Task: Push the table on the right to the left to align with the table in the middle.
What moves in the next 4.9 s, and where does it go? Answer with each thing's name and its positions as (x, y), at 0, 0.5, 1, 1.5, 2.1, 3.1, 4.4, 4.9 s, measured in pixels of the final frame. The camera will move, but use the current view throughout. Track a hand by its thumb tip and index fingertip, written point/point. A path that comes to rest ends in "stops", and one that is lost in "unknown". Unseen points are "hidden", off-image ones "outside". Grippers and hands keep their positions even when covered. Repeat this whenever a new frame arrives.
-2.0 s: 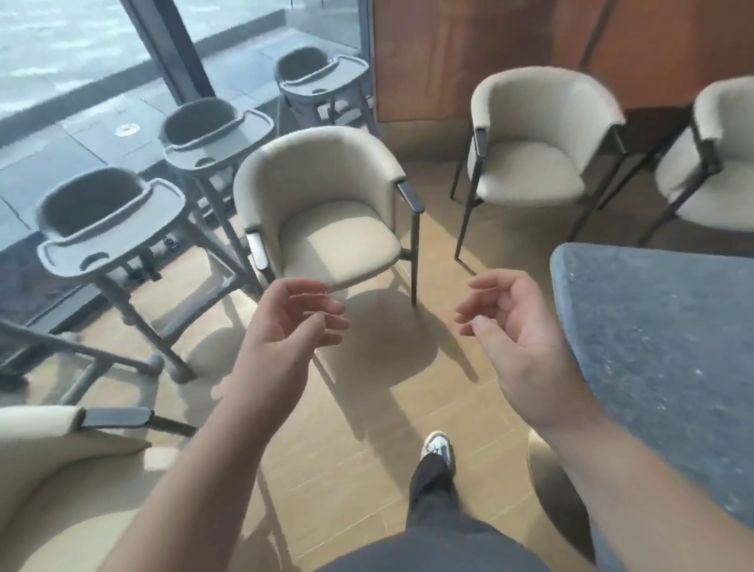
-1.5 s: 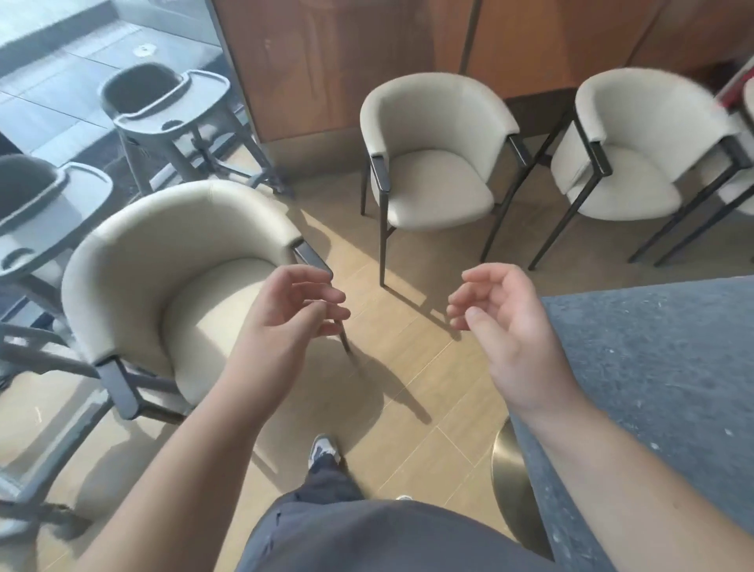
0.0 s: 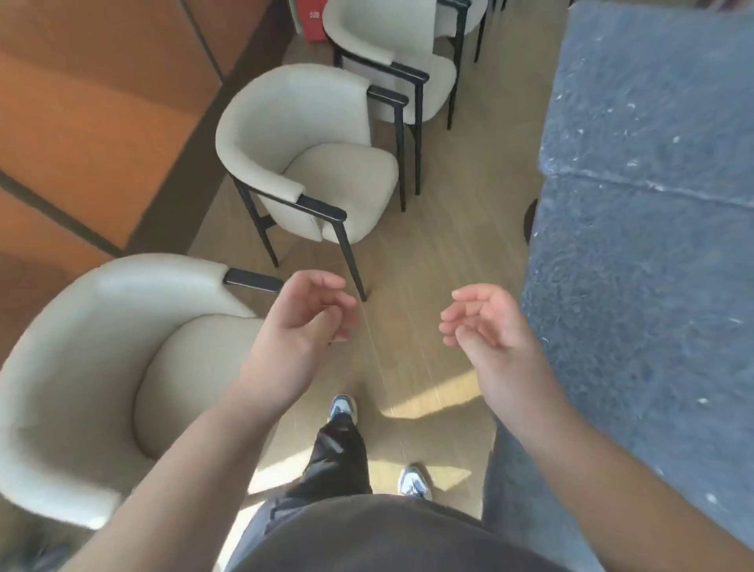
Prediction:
square gray speckled table: (666, 366) (666, 366) (666, 366) (666, 366) (666, 366) (711, 346) (722, 354) (708, 351)
left hand: (325, 314)/(341, 290) (381, 147)/(400, 132) (499, 74)/(520, 64) (590, 48)/(610, 43) (580, 91)/(592, 89) (570, 194)/(561, 208) (570, 192)/(560, 205) (561, 192)/(552, 202)
right hand: (461, 329)/(450, 299) (469, 217)/(474, 179) (566, 141)/(579, 111) (643, 115)/(662, 83) (572, 116)/(590, 112) (566, 236)/(559, 244) (559, 251)/(550, 252) (547, 250)/(539, 253)

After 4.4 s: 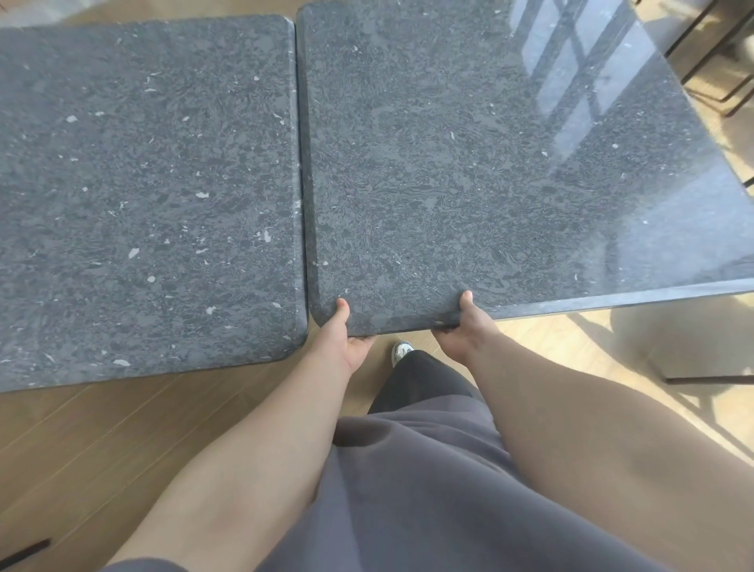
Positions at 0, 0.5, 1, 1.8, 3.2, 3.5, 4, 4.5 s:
square gray speckled table: (507, 142) (502, 155) (499, 154) (501, 154) (500, 155) (506, 162) (510, 154) (469, 167)
left hand: (350, 296)/(356, 305) (348, 308)/(355, 316) (346, 305)/(354, 317) (369, 298)/(385, 308) (369, 311)/(386, 319) (370, 322)/(386, 333) (375, 359)/(381, 355) (327, 388)/(334, 374)
right hand: (457, 289)/(445, 299) (457, 302)/(443, 311) (456, 300)/(446, 312) (500, 287)/(490, 296) (515, 307)/(496, 307) (519, 318)/(498, 319) (509, 332)/(495, 330) (483, 300)/(461, 297)

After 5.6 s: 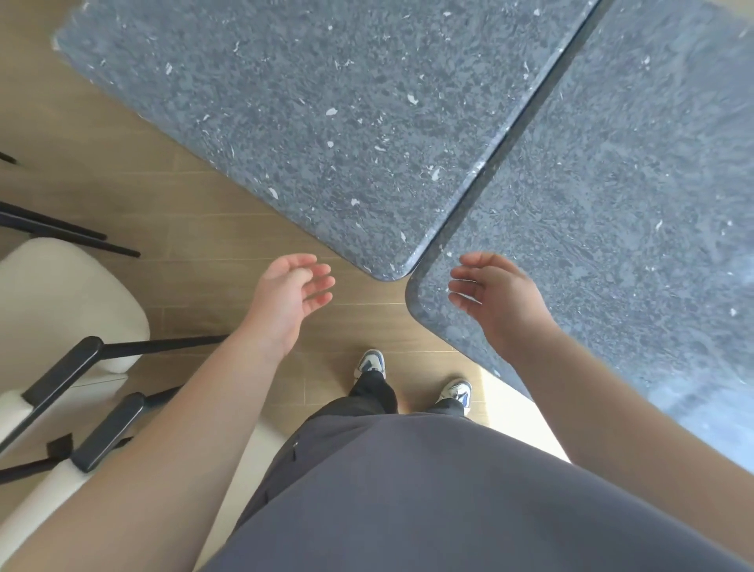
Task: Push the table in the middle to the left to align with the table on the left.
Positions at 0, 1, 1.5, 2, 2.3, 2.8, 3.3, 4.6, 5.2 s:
left hand: (307, 279)/(314, 263) outside outside outside outside outside outside outside outside
right hand: (469, 276)/(462, 264) outside outside outside outside outside outside outside outside

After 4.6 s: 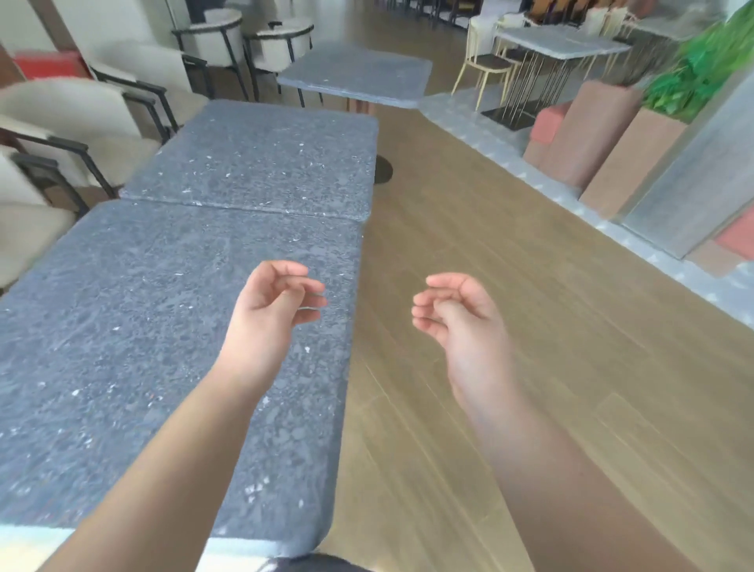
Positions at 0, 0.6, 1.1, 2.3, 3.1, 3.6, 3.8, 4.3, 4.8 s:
square gray speckled table: (177, 330) (177, 330) (177, 330) (214, 344) (198, 351) (201, 348) (200, 353) (202, 354) (187, 331)
left hand: (293, 288)/(306, 275) (343, 282)/(349, 270) (330, 266)/(334, 261) (331, 282)/(335, 288) (334, 286)/(337, 291) (337, 289)/(342, 292) (339, 290)/(343, 290) (341, 288)/(343, 288) (367, 305)/(361, 309)
right hand: (441, 308)/(428, 285) (437, 259)/(424, 247) (378, 236)/(373, 234) (343, 241)/(343, 253) (343, 238)/(344, 251) (347, 239)/(348, 252) (348, 240)/(351, 249) (349, 239)/(351, 245) (371, 238)/(363, 246)

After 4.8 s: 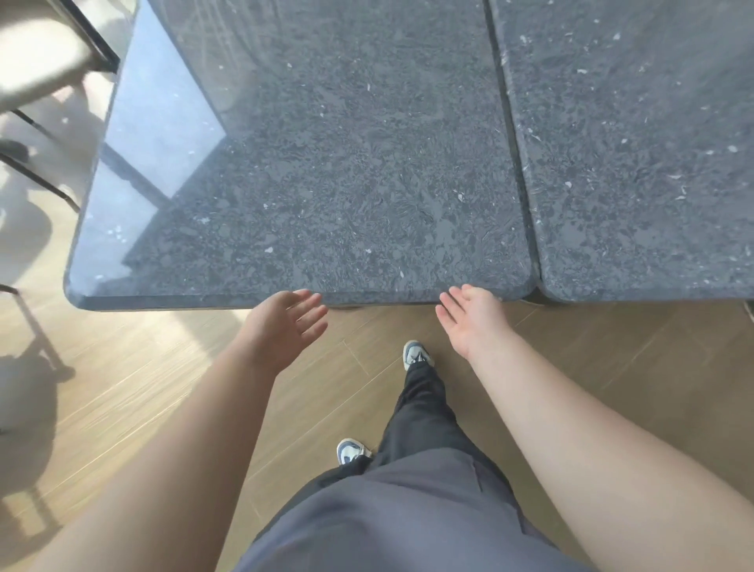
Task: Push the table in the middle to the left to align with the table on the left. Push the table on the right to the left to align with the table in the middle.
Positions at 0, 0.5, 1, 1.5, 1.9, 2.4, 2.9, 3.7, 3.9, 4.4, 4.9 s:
left hand: (301, 300)/(312, 296) (191, 214)/(201, 206) (120, 112)/(131, 108) outside outside outside outside (368, 299)/(386, 321) (648, 258)/(704, 270) outside outside
right hand: (463, 296)/(458, 290) (384, 254)/(381, 237) (292, 204)/(296, 180) outside outside outside outside outside (739, 571)/outside outside outside

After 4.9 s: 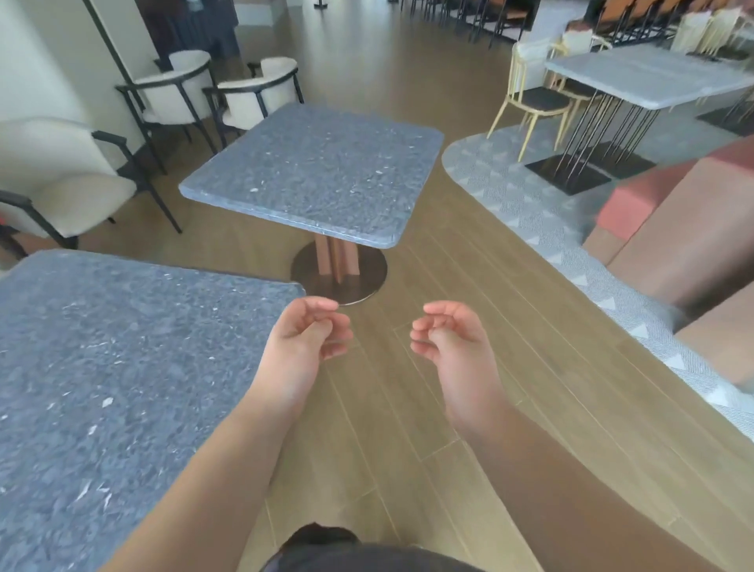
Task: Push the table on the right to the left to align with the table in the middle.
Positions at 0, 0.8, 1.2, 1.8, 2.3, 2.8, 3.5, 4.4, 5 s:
square gray speckled table: (320, 167) (320, 167) (320, 167) (340, 188) (335, 187) (321, 185) (338, 185) (322, 194) (325, 189)
left hand: (323, 325)/(336, 310) (361, 217)/(366, 212) (378, 227)/(377, 231) (377, 227)/(378, 240) (377, 226)/(378, 242) (359, 239)/(357, 248) (329, 251)/(331, 266) (321, 243)/(322, 257) (303, 257)/(304, 264)
right hand: (439, 339)/(425, 311) (411, 209)/(405, 199) (408, 227)/(406, 225) (383, 217)/(387, 233) (386, 226)/(387, 235) (367, 235)/(368, 244) (343, 248)/(348, 257) (347, 236)/(348, 254) (331, 246)/(330, 264)

